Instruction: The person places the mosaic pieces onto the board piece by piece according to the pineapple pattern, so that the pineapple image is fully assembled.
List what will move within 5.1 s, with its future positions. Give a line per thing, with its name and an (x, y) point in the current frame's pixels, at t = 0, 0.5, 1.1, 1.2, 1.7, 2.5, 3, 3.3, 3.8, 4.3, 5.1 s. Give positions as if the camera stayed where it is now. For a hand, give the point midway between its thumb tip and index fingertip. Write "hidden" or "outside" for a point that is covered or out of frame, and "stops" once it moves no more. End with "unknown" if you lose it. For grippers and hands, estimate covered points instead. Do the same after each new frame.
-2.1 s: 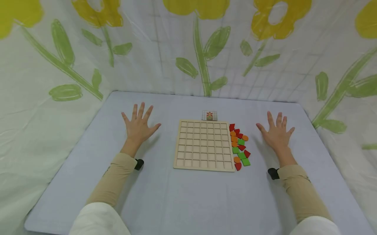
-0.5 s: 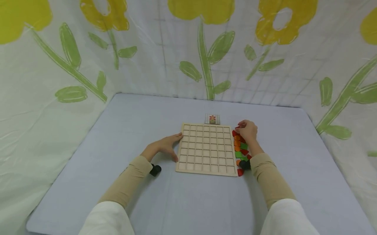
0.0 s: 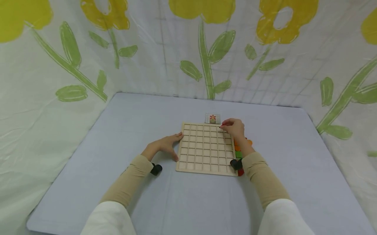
red triangle piece: (223, 125) (209, 132) (207, 134) stops
red quarter-circle piece: (241, 135) (241, 135) (241, 135) (241, 135) (241, 135) (241, 135) (242, 133) (245, 132) (243, 134) (228, 132) (202, 138)
right hand: (220, 125) (208, 129) (205, 132) (205, 133) (205, 134) (240, 134) (240, 133) (241, 134) (242, 132) (226, 132) (200, 138)

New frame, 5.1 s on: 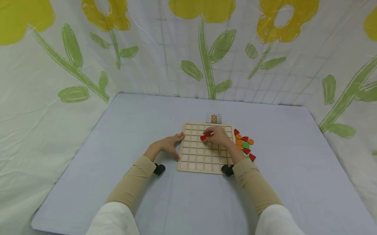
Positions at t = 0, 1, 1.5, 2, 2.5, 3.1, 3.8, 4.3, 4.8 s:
orange square piece: (239, 142) (239, 142) (239, 142) (239, 142) (239, 142) (240, 141) (240, 140) (236, 137) (227, 137)
right hand: (201, 138) (199, 139) (202, 136) (226, 135) (237, 141) (240, 140) (239, 141) (235, 137) (225, 137)

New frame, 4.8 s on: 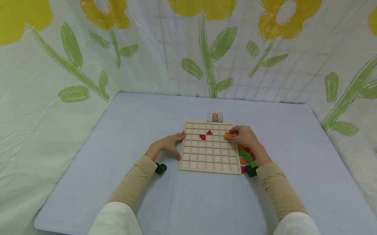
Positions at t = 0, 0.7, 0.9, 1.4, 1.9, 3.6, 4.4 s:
orange square piece: (228, 136) (218, 135) (214, 136) (209, 137) stops
right hand: (226, 136) (216, 135) (212, 136) (208, 138) (208, 138) (239, 169) (240, 171)

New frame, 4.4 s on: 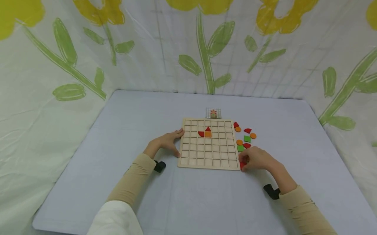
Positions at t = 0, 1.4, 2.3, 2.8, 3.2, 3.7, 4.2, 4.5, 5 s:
red quarter-circle piece: (242, 165) (227, 147) (214, 135) stops
right hand: (239, 167) (224, 148) (211, 136) (210, 134) (211, 134) (212, 132) (234, 122) stops

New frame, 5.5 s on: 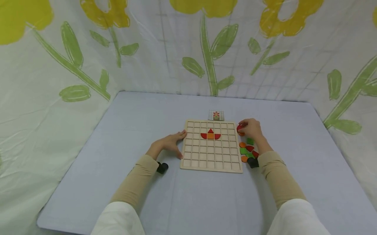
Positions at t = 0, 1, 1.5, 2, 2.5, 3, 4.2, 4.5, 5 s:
red quarter-circle piece: (240, 127) (218, 133) (205, 141) stops
right hand: (237, 127) (215, 134) (203, 143) (202, 144) (201, 143) (203, 143) (238, 134) (238, 135) (235, 132)

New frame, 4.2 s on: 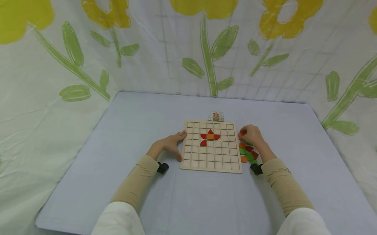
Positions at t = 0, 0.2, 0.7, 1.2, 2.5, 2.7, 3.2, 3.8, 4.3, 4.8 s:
orange circle piece: (241, 134) (240, 135) (237, 133) (228, 136) (211, 143) stops
right hand: (238, 135) (238, 135) (235, 132) (225, 135) (208, 144) (209, 144) (209, 143) (233, 135) (247, 138) (245, 149)

